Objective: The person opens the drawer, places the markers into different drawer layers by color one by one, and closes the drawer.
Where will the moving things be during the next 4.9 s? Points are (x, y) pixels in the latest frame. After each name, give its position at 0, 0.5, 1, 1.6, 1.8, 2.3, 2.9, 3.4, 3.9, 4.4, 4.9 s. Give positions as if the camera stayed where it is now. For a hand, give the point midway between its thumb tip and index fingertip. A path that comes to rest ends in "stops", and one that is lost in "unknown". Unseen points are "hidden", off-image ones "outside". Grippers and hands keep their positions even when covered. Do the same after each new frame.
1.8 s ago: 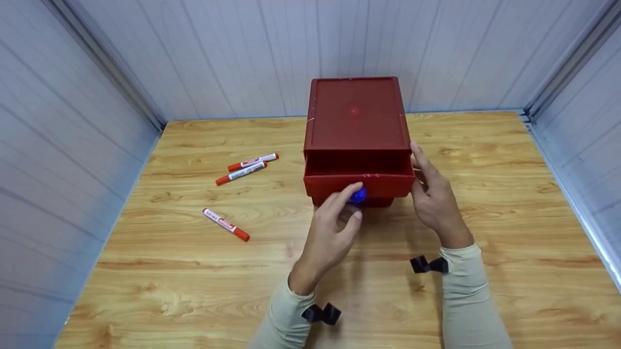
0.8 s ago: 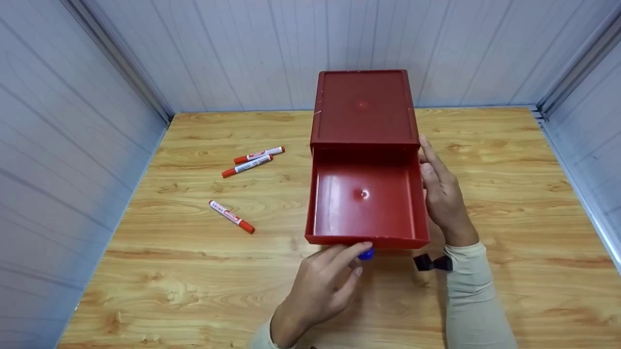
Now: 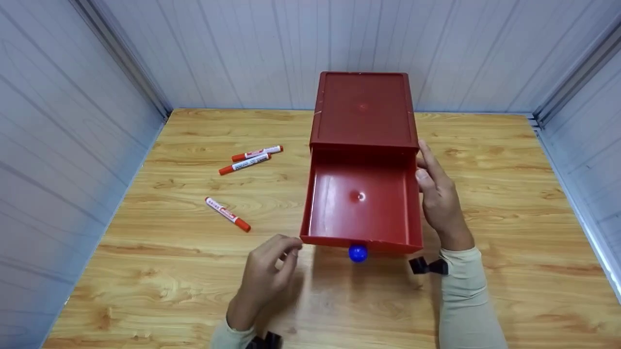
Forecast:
white marker with red cap: (227, 214) (227, 214) (222, 213) (233, 207) (237, 205) (244, 199) (258, 183) (275, 175) (333, 184) (349, 198) (353, 238)
left hand: (295, 247) (253, 215) (234, 213) (239, 209) (241, 206) (247, 203) (265, 194) (287, 188) (328, 202) (344, 214) (344, 212)

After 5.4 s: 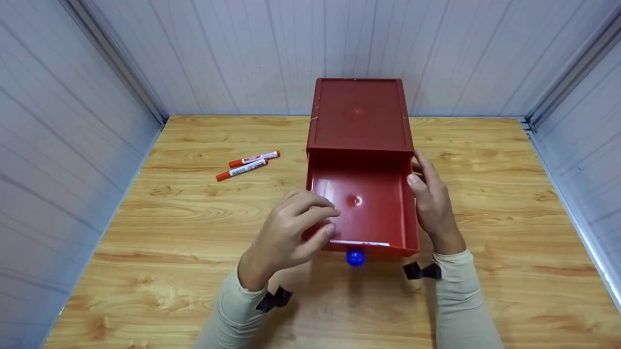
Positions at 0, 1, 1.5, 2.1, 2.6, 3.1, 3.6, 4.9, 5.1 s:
white marker with red cap: (243, 170) (243, 170) (247, 167) (246, 166) (248, 170) (253, 187) (266, 203) (269, 196) (268, 194)
white marker with red cap: (254, 159) (254, 159) (254, 159) (254, 159) (255, 159) (257, 166) (268, 176) (268, 183) (268, 183)
left hand: (332, 219) (251, 178) (246, 167) (243, 170) (243, 171) (250, 185) (260, 201) (265, 197) (266, 195)

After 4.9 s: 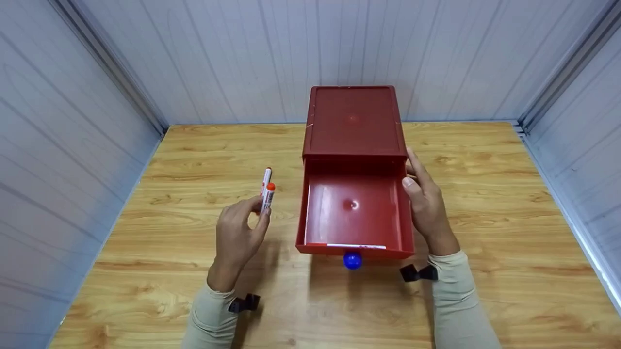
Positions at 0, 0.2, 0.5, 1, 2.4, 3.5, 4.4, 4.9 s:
white marker with red cap: (267, 202) (266, 200) (267, 197) (267, 191) (332, 215) (361, 237) stops
left hand: (263, 203) (264, 202) (265, 198) (265, 186) (331, 212) (269, 202) (260, 208) (260, 209)

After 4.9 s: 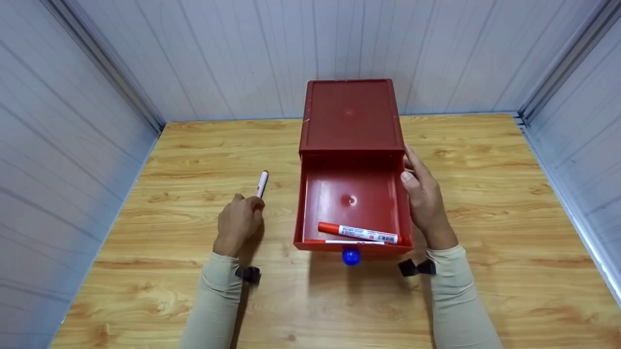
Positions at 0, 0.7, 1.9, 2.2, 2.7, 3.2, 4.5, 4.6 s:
white marker with red cap: (259, 193) (256, 190) (260, 178) (261, 172) (276, 165) (304, 168) (343, 223) (343, 223)
left hand: (258, 206) (258, 202) (262, 199) (262, 195) (274, 191) (296, 195) (320, 210) (322, 213)

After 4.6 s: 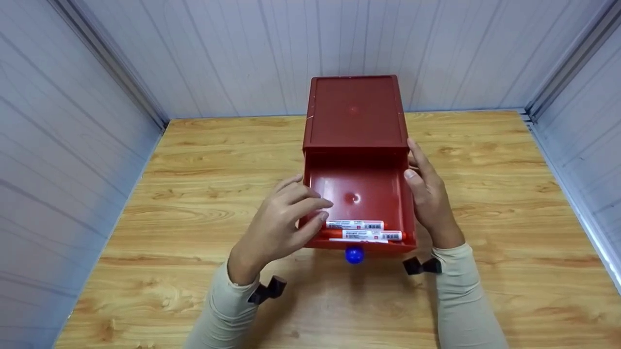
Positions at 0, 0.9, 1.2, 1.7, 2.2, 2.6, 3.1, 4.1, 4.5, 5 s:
red plastic drawer with blue knob: (356, 204) (357, 204) (357, 204) (355, 196) (357, 189) (358, 185) (358, 180) (357, 177) (357, 178) (357, 171)
left hand: (325, 210) (340, 233) (339, 231) (333, 218) (337, 200) (338, 190) (337, 182) (354, 197) (355, 193) (354, 179)

